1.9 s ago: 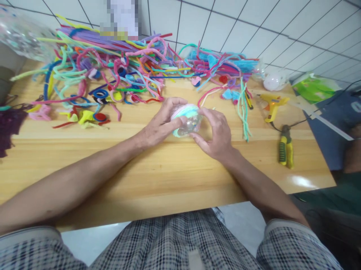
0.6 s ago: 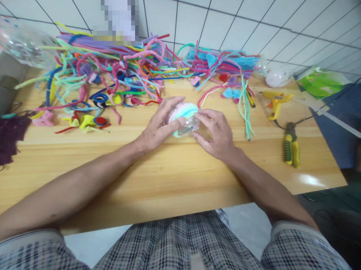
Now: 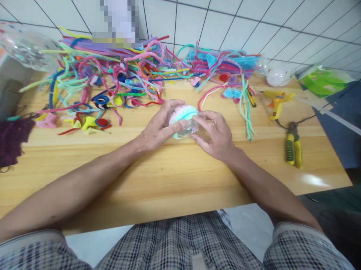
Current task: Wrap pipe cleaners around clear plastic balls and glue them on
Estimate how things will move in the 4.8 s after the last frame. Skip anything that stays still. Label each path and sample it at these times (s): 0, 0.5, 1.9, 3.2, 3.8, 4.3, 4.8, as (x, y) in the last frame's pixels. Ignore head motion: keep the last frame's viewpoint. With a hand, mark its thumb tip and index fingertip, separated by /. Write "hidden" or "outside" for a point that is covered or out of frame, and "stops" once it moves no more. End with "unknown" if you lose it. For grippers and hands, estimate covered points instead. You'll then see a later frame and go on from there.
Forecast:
yellow hot glue gun: (278, 101) (278, 101) (278, 101) (278, 101) (278, 101) (278, 101) (289, 85)
mint green pipe cleaner: (186, 116) (190, 119) (190, 119) (188, 117) (195, 110) (198, 112) (195, 111)
left hand: (187, 125)/(185, 106) (189, 137)/(189, 101) (189, 130)/(185, 106) (188, 124)/(187, 107) stops
right hand: (192, 134)/(190, 117) (194, 134)/(193, 117) (192, 138)/(195, 113) (191, 138)/(190, 115) (236, 104)/(234, 115) unknown

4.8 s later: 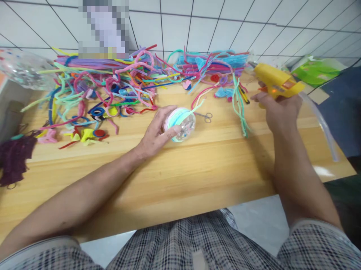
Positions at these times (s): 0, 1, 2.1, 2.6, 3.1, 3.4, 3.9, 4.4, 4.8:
clear plastic ball with pastel pipe cleaner bands: (180, 124) (180, 124) (180, 123) (180, 124) (179, 124) (179, 122) (163, 99) (174, 115) (183, 127)
yellow hot glue gun: (276, 80) (212, 137) (214, 136) (214, 135) (213, 135) (214, 134) (238, 114) (242, 104) (257, 90)
mint green pipe cleaner: (187, 115) (187, 111) (188, 110) (188, 111) (188, 110) (187, 108) (167, 85) (185, 108) (199, 125)
left hand: (179, 130)/(176, 108) (180, 131)/(177, 108) (178, 132)/(176, 108) (178, 131)/(176, 108) (179, 131)/(177, 107) (177, 127)/(175, 106) (142, 85)/(175, 98) unknown
right hand: (252, 93)/(253, 89) (210, 140)/(201, 132) (210, 140)/(206, 134) (211, 138)/(205, 133) (210, 138)/(205, 132) (211, 137)/(208, 132) (226, 120)/(223, 120) (227, 112)/(227, 111) (242, 98)/(242, 100)

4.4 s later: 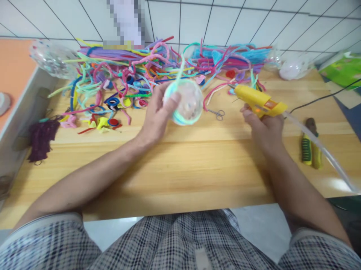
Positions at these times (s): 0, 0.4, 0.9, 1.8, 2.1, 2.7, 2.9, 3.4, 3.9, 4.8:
clear plastic ball with pastel pipe cleaner bands: (186, 109) (194, 122) (195, 123) (192, 117) (190, 114) (187, 114) (188, 115) (190, 117) (190, 117) (193, 115)
yellow hot glue gun: (260, 101) (278, 88) (305, 87) (292, 92) stops
mint green pipe cleaner: (199, 102) (211, 121) (214, 120) (189, 99) (184, 93) (194, 95) (203, 102) (210, 105) (215, 109) (211, 108)
right hand: (242, 110)/(242, 109) (260, 96)/(260, 98) (287, 90)/(290, 90) (251, 115)/(254, 109) (205, 126)/(206, 102) (205, 95)/(194, 99) (205, 104)/(193, 102) (201, 115)/(199, 105) (199, 115)/(205, 116) (203, 113)/(200, 102)

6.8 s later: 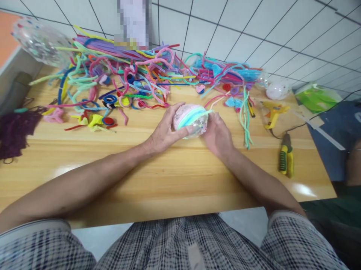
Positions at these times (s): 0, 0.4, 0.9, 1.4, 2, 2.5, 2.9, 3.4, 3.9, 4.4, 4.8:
mint green pipe cleaner: (202, 115) (205, 124) (207, 121) (209, 122) (210, 118) stops
left hand: (191, 132)/(184, 104) (194, 139)/(188, 108) (195, 143)/(188, 104) (196, 149)/(192, 106) (195, 147)/(192, 107) (194, 143)/(187, 106) (194, 141)/(187, 106) (195, 144)/(189, 106) (194, 145)/(189, 107) (196, 146)/(191, 109) (195, 144)/(192, 111)
right hand: (214, 108)/(202, 113) (209, 113)/(201, 111) (209, 110)/(203, 109) (206, 108)/(201, 111) (213, 108)/(202, 110) (212, 109)/(205, 114) (211, 107)/(208, 116) (211, 109)/(208, 118) stops

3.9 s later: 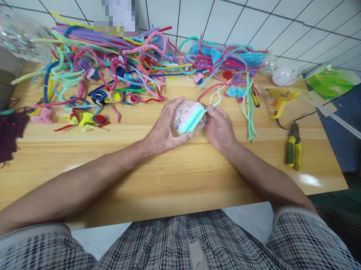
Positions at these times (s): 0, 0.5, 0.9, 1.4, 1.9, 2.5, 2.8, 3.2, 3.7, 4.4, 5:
mint green pipe cleaner: (208, 110) (206, 110) (207, 110) (219, 107) (220, 106) (216, 110) (216, 111) (215, 111) (217, 110) (226, 117) (234, 130)
left hand: (193, 140)/(185, 99) (194, 142)/(187, 101) (194, 139)/(188, 103) (193, 142)/(188, 103) (191, 135)/(181, 99) (193, 140)/(187, 102) (194, 142)/(189, 104) (194, 143)/(193, 104) (197, 143)/(192, 104) (197, 143)/(190, 103) (194, 138)/(188, 103)
right hand: (207, 102)/(206, 111) (206, 103)/(205, 111) (207, 102)/(208, 111) (212, 101)/(215, 109) (218, 105)/(213, 106) (199, 118)/(199, 115) (196, 121)/(200, 119) (199, 118)/(202, 122) (207, 113)/(211, 119) (223, 117)/(224, 125) (200, 135)/(202, 138)

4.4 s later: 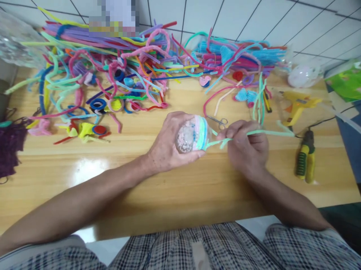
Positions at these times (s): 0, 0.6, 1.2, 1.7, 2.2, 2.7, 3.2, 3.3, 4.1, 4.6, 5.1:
clear plastic ball with pastel pipe cleaner bands: (192, 135) (193, 134) (191, 137) (192, 135) (193, 129) (192, 131) (193, 133) (191, 131) (196, 137) (199, 139) (186, 124)
mint green pipe cleaner: (237, 137) (245, 151) (228, 140) (223, 135) (226, 130) (227, 131) (230, 130) (232, 133) (218, 148) (236, 147) (215, 138)
left hand: (202, 159)/(196, 118) (199, 155)/(194, 116) (193, 143)/(191, 118) (186, 133)/(193, 113) (200, 147)/(188, 108) (194, 163)/(188, 112) (199, 153)/(196, 116) (197, 149)/(199, 118) (198, 154)/(205, 129) (200, 158)/(208, 131) (198, 152)/(185, 105)
right hand: (234, 137)/(234, 144) (206, 152)/(208, 155) (208, 144)/(210, 143) (212, 142)/(210, 149) (215, 139)/(216, 146) (244, 136)/(235, 146) (273, 121)/(257, 155) (273, 119)/(265, 152) (203, 152)/(209, 145) (207, 155)/(208, 164) (205, 143)/(205, 136)

